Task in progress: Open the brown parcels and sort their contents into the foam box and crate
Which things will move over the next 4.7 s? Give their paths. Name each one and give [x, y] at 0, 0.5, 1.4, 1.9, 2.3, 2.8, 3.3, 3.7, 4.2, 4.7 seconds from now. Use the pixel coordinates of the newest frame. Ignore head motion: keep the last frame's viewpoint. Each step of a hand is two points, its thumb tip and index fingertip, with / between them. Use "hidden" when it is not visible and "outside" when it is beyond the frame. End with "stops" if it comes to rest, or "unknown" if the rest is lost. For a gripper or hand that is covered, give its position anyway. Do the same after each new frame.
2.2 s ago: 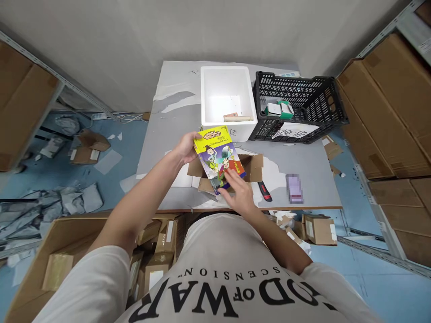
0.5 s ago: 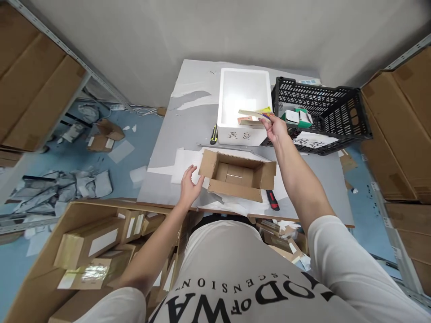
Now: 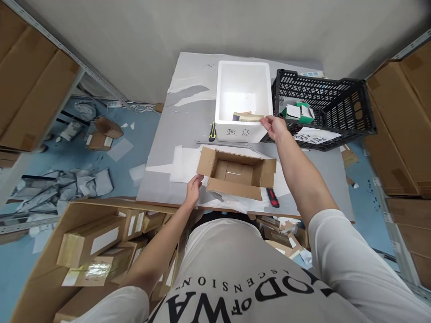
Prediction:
brown cardboard box with open flaps: [236, 173] [236, 172] [243, 180] [238, 184] [237, 176] [233, 175] [225, 175] [225, 177] [234, 176] [235, 178]
red and black utility knife: [272, 196] [272, 196] [272, 196] [272, 196] [269, 185] [268, 167] [233, 171] [234, 174] [274, 184] [300, 181]
left hand: [199, 178]/[203, 175] [214, 189]/[213, 184] [223, 177]/[213, 160] [227, 201]/[222, 187] [227, 190]/[229, 186] [227, 192]/[230, 185] stops
right hand: [267, 113]/[268, 113] [256, 195]/[257, 187] [260, 180]/[264, 169] [253, 187]/[256, 181] [266, 191]/[270, 185] [269, 181]/[271, 165] [238, 177]/[224, 170] [242, 179]/[228, 173] [291, 193]/[271, 184] [307, 196]/[304, 179]

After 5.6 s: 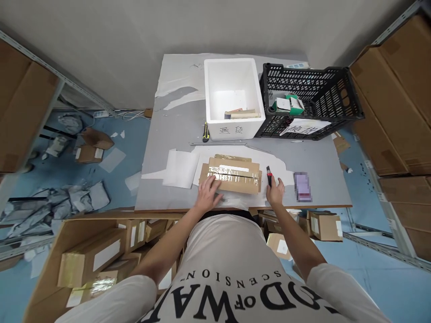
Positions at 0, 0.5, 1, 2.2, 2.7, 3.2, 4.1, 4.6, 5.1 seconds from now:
brown cardboard box with open flaps: [232, 175] [231, 174] [231, 176] [360, 269] [365, 288] [305, 248] hidden hidden hidden
white foam wrapping sheet: [180, 169] [180, 169] [183, 168] hidden [293, 222] hidden hidden hidden hidden
left hand: [219, 193]/[217, 180] [188, 169]/[199, 170] [204, 169]/[206, 170] unknown
right hand: [269, 186]/[272, 177] [263, 179]/[250, 177] [259, 183]/[252, 179] [411, 316]/[390, 280] unknown

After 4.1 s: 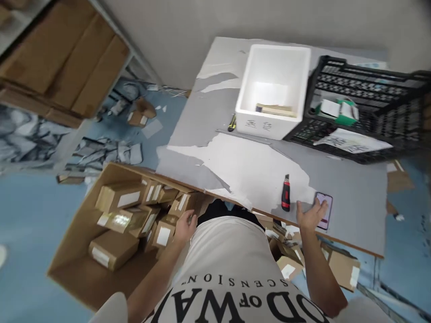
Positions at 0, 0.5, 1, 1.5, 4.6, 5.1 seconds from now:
small taped brown parcel with white label: hidden hidden hidden hidden [149, 203] [228, 172]
left hand: [195, 216]/[194, 212] [150, 229]/[146, 227] [123, 259]/[123, 257] [125, 259]/[123, 254] [107, 240]/[124, 208] unknown
right hand: [297, 201]/[314, 197] [193, 185]/[194, 167] [149, 201]/[144, 188] [149, 202]/[144, 193] [181, 199]/[181, 176] [259, 181]/[258, 164]

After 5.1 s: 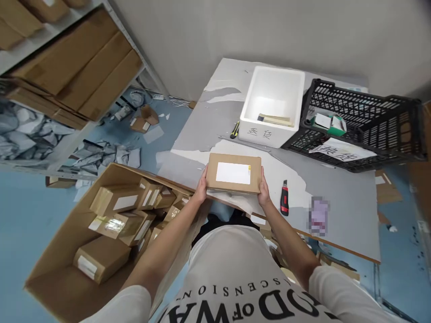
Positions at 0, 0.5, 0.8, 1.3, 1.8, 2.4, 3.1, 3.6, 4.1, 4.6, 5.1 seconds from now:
small taped brown parcel with white label: [234, 173] [256, 174] [255, 176] [254, 177] [255, 175] [252, 178] [251, 179] [252, 177] [254, 181] stops
right hand: [263, 181]/[261, 167] [277, 185]/[279, 177] [273, 187]/[279, 181] [263, 197]/[269, 187] [274, 186]/[273, 181] [271, 183]/[267, 184] [274, 197]/[277, 188] [267, 195]/[266, 191] [274, 186]/[272, 191] [271, 185]/[268, 190] [263, 204]/[268, 192]

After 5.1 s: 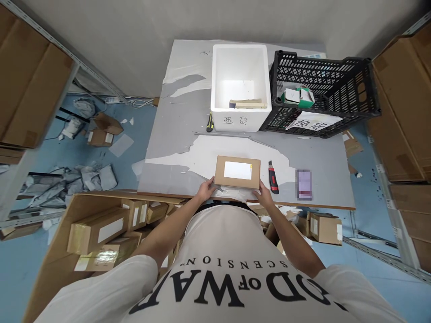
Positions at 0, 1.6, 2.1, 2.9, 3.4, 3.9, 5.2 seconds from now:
left hand: [218, 187]/[217, 177] [220, 168]/[217, 166] [220, 182]/[220, 174] [220, 171]/[219, 170] [219, 172]/[216, 169] [221, 186]/[220, 178] [226, 170]/[220, 161]
right hand: [253, 190]/[256, 178] [259, 166]/[256, 166] [254, 186]/[255, 174] [258, 171]/[255, 177] [261, 172]/[257, 173] [252, 189]/[255, 179] [258, 169]/[257, 172]

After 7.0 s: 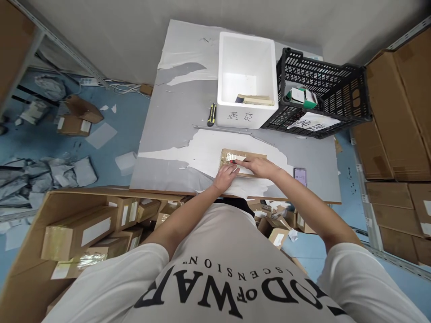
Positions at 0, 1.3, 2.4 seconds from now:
red and black utility knife: [244, 161] [279, 169] [291, 178]
left hand: [235, 175]/[240, 171] [236, 176]/[240, 173] [238, 179]/[235, 152]
right hand: [250, 167]/[235, 161] [295, 177]/[272, 170] [281, 184]/[279, 174]

